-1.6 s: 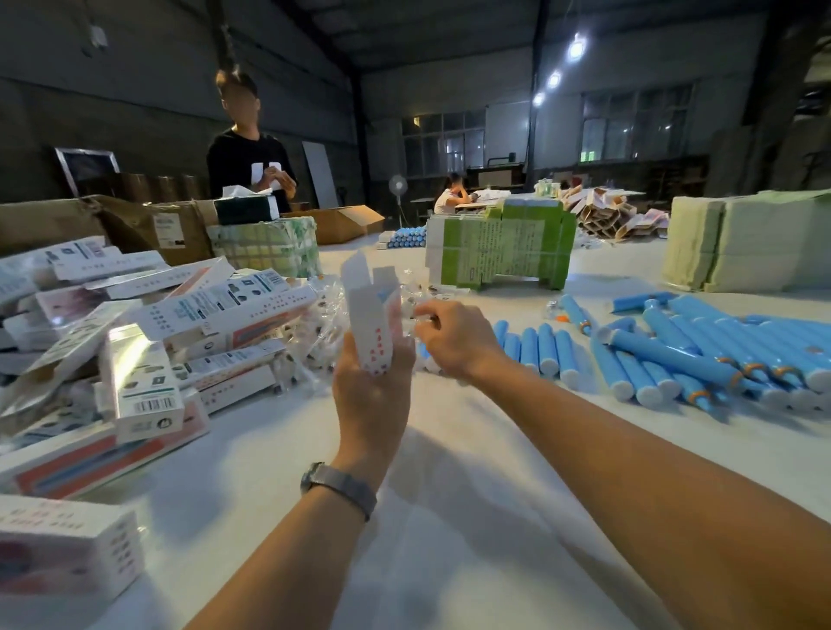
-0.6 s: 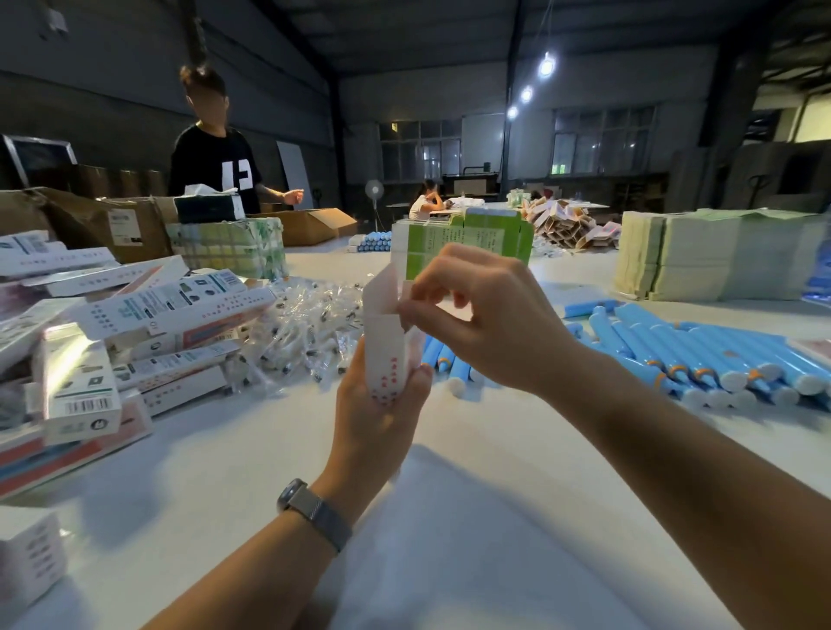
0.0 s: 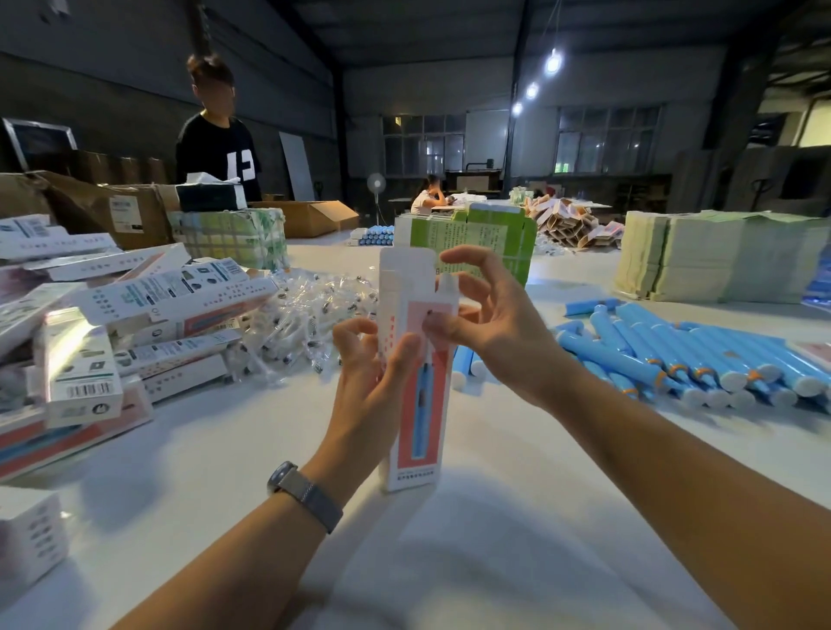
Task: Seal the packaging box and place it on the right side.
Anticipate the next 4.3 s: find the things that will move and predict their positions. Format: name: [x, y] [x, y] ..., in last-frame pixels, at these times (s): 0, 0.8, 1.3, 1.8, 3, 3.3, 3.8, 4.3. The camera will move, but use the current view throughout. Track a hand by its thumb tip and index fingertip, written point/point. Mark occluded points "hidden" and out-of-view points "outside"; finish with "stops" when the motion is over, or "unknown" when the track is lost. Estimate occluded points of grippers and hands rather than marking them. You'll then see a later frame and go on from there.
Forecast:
white and pink toothbrush box: [421, 383] [426, 379] [430, 391] [429, 390] [435, 388] stops
left hand: [414, 335]/[383, 333] [408, 331]/[408, 291] [408, 332]/[411, 296] [410, 333]/[408, 298] [404, 320]/[406, 285] [403, 319]/[410, 291] [400, 315]/[413, 303] [392, 314]/[405, 311]
right hand: [425, 316]/[439, 265] [427, 318]/[440, 292] [424, 323]/[458, 294] [435, 297]/[435, 304] [425, 293]/[428, 297] [429, 297]/[436, 303] [444, 298]/[431, 296] [432, 323]/[418, 297]

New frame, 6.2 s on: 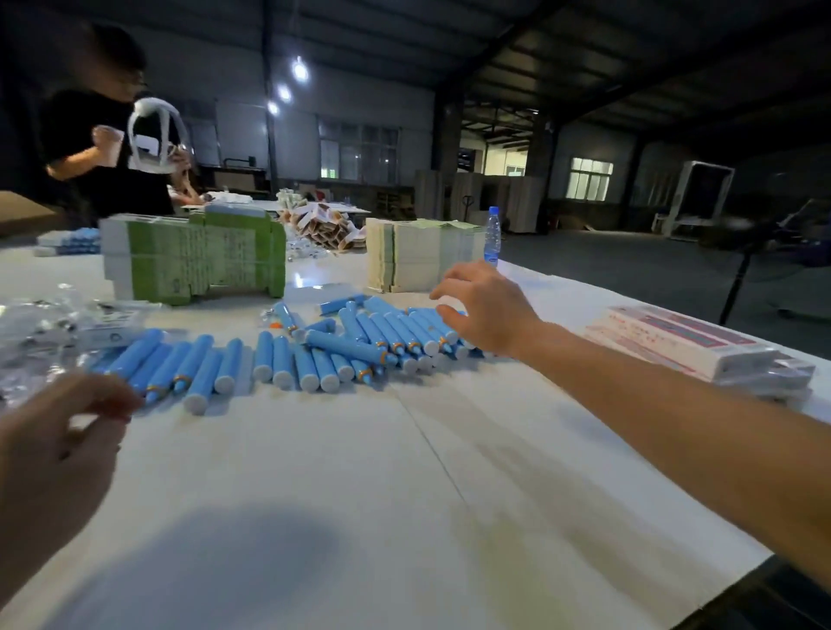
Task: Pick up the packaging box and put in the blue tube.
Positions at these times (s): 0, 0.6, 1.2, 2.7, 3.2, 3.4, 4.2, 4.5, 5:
blue toothbrush handle tube: hidden hidden hidden [230, 405] [236, 410] [236, 418] [61, 197] [27, 190] hidden

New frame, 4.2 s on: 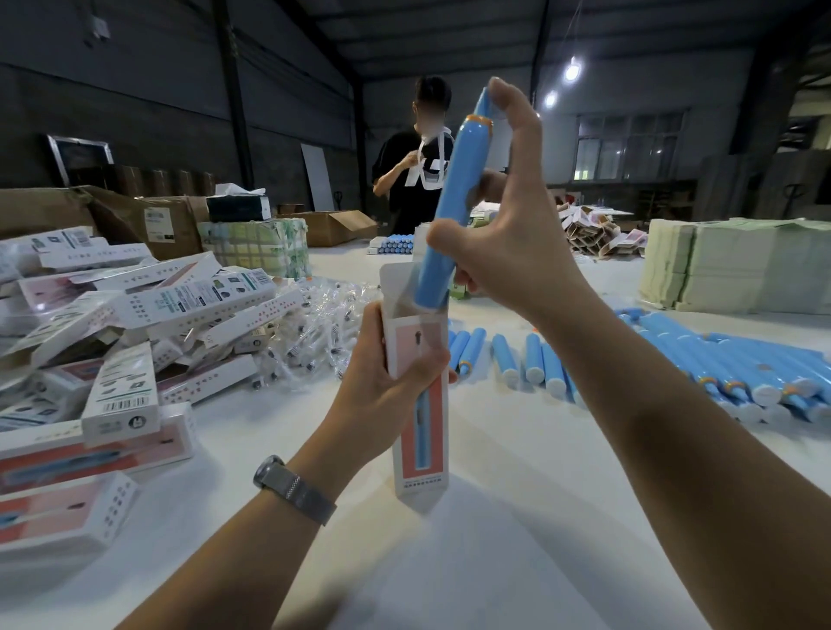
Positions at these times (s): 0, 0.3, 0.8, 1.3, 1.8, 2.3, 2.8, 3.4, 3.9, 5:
white and pink toothbrush box: [419, 396] [422, 397] [366, 385] [301, 340] [318, 347] [375, 376] [400, 372] [396, 377] [413, 380] [419, 387]
brush head in clear wrapper: hidden hidden hidden [368, 361] [379, 311] [422, 257] hidden hidden hidden hidden
left hand: [444, 345]/[419, 313] [445, 347]/[419, 318] [395, 327]/[367, 309] [332, 310]/[291, 307] [359, 318]/[317, 309] [420, 335]/[369, 317] [442, 344]/[396, 313] [422, 330]/[395, 292] [398, 325]/[389, 293] [396, 331]/[407, 312]
right hand: [430, 226]/[489, 85] [423, 235]/[459, 83] [386, 290]/[385, 291] [379, 369]/[364, 354] [386, 299]/[378, 290] [442, 211]/[427, 209] [415, 269]/[404, 255] [425, 313]/[401, 257] [433, 316]/[436, 245] [435, 321]/[451, 297]

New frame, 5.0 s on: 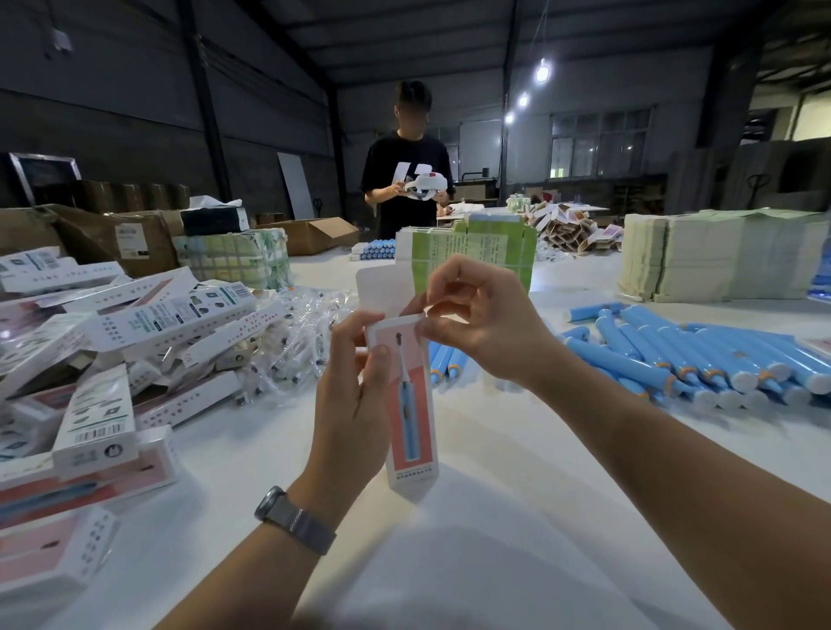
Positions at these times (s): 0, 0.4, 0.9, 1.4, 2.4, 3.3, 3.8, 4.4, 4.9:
left hand: [380, 341]/[390, 321] [382, 343]/[389, 319] [383, 341]/[366, 302] [384, 340]/[388, 314] [375, 328]/[392, 317] [380, 335]/[377, 297] [382, 335]/[387, 305] [380, 337]/[383, 299] [389, 338]/[392, 305]
right hand: [420, 329]/[434, 303] [421, 333]/[425, 293] [421, 327]/[416, 273] [405, 317]/[409, 295] [404, 327]/[409, 310] [411, 307]/[401, 302] [419, 310]/[417, 317] [408, 314]/[394, 314] [403, 316]/[408, 322]

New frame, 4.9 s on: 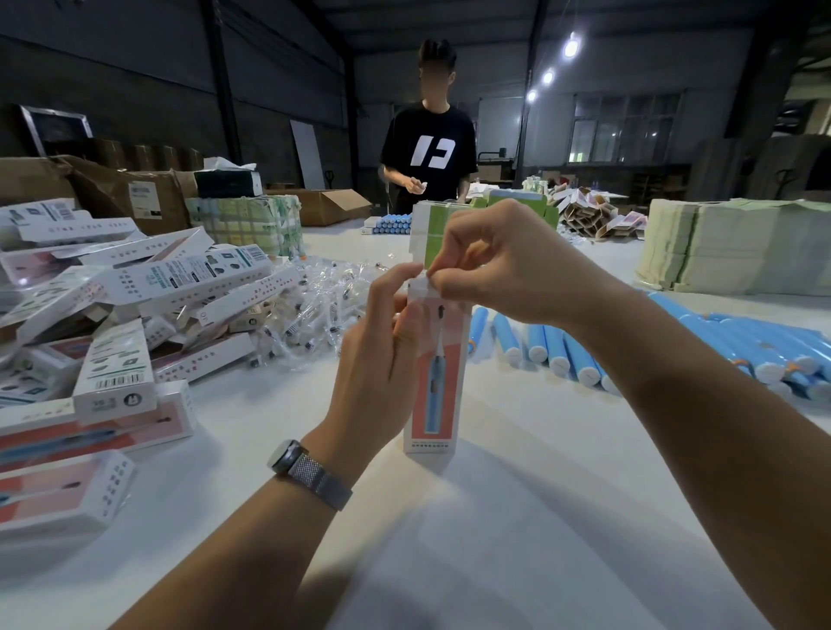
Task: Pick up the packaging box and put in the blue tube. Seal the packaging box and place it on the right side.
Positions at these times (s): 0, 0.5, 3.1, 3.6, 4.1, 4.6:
white and pink toothbrush box: [432, 366] [430, 365] outside hidden hidden hidden
white and pink toothbrush box: [204, 359] [204, 359] [204, 359] [204, 359] [284, 310] [372, 256]
left hand: [416, 301]/[420, 268] [402, 296]/[410, 280] [430, 360]/[446, 357] [344, 351]/[364, 333] [217, 353]/[225, 324] [346, 250]/[303, 204]
right hand: [430, 280]/[437, 285] [444, 303]/[440, 277] [598, 270]/[587, 275] [390, 290]/[374, 289] [394, 311]/[380, 308] [445, 272]/[458, 265]

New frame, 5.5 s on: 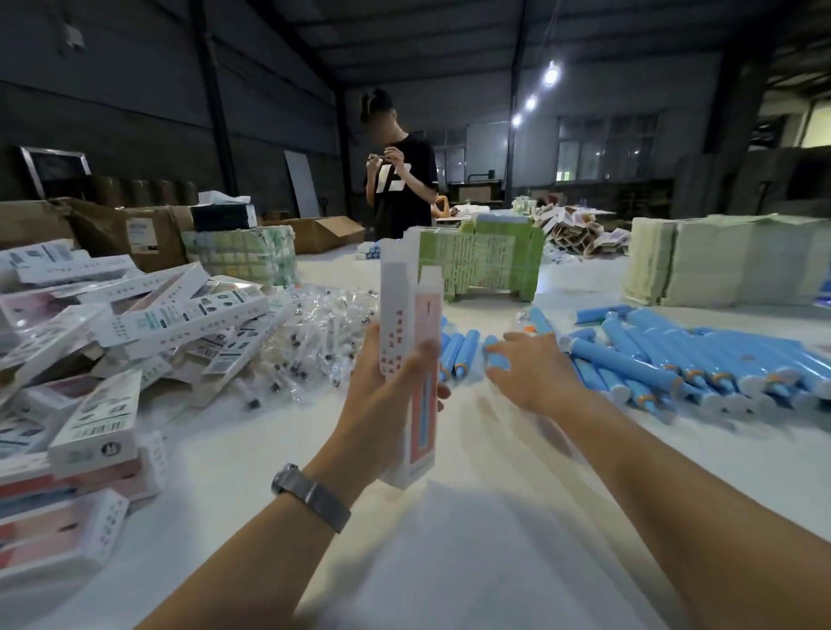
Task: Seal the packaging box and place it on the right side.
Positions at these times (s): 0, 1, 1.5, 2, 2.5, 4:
white and pink toothbrush box: [410, 370] [405, 388] [412, 389] [421, 390] [414, 390] [380, 381]
blue toothbrush handle tube: [495, 357] [492, 260] [470, 212] [459, 215] [460, 212] [411, 287]
left hand: [434, 346]/[423, 331] [429, 372]/[416, 341] [433, 367]/[427, 338] [443, 379]/[445, 338] [447, 384]/[445, 339] [403, 350]/[395, 323]
right hand: [490, 365]/[487, 348] [473, 261]/[516, 209] [435, 247]/[516, 110] [436, 260]/[469, 97] [434, 258]/[475, 78] [430, 263]/[433, 228]

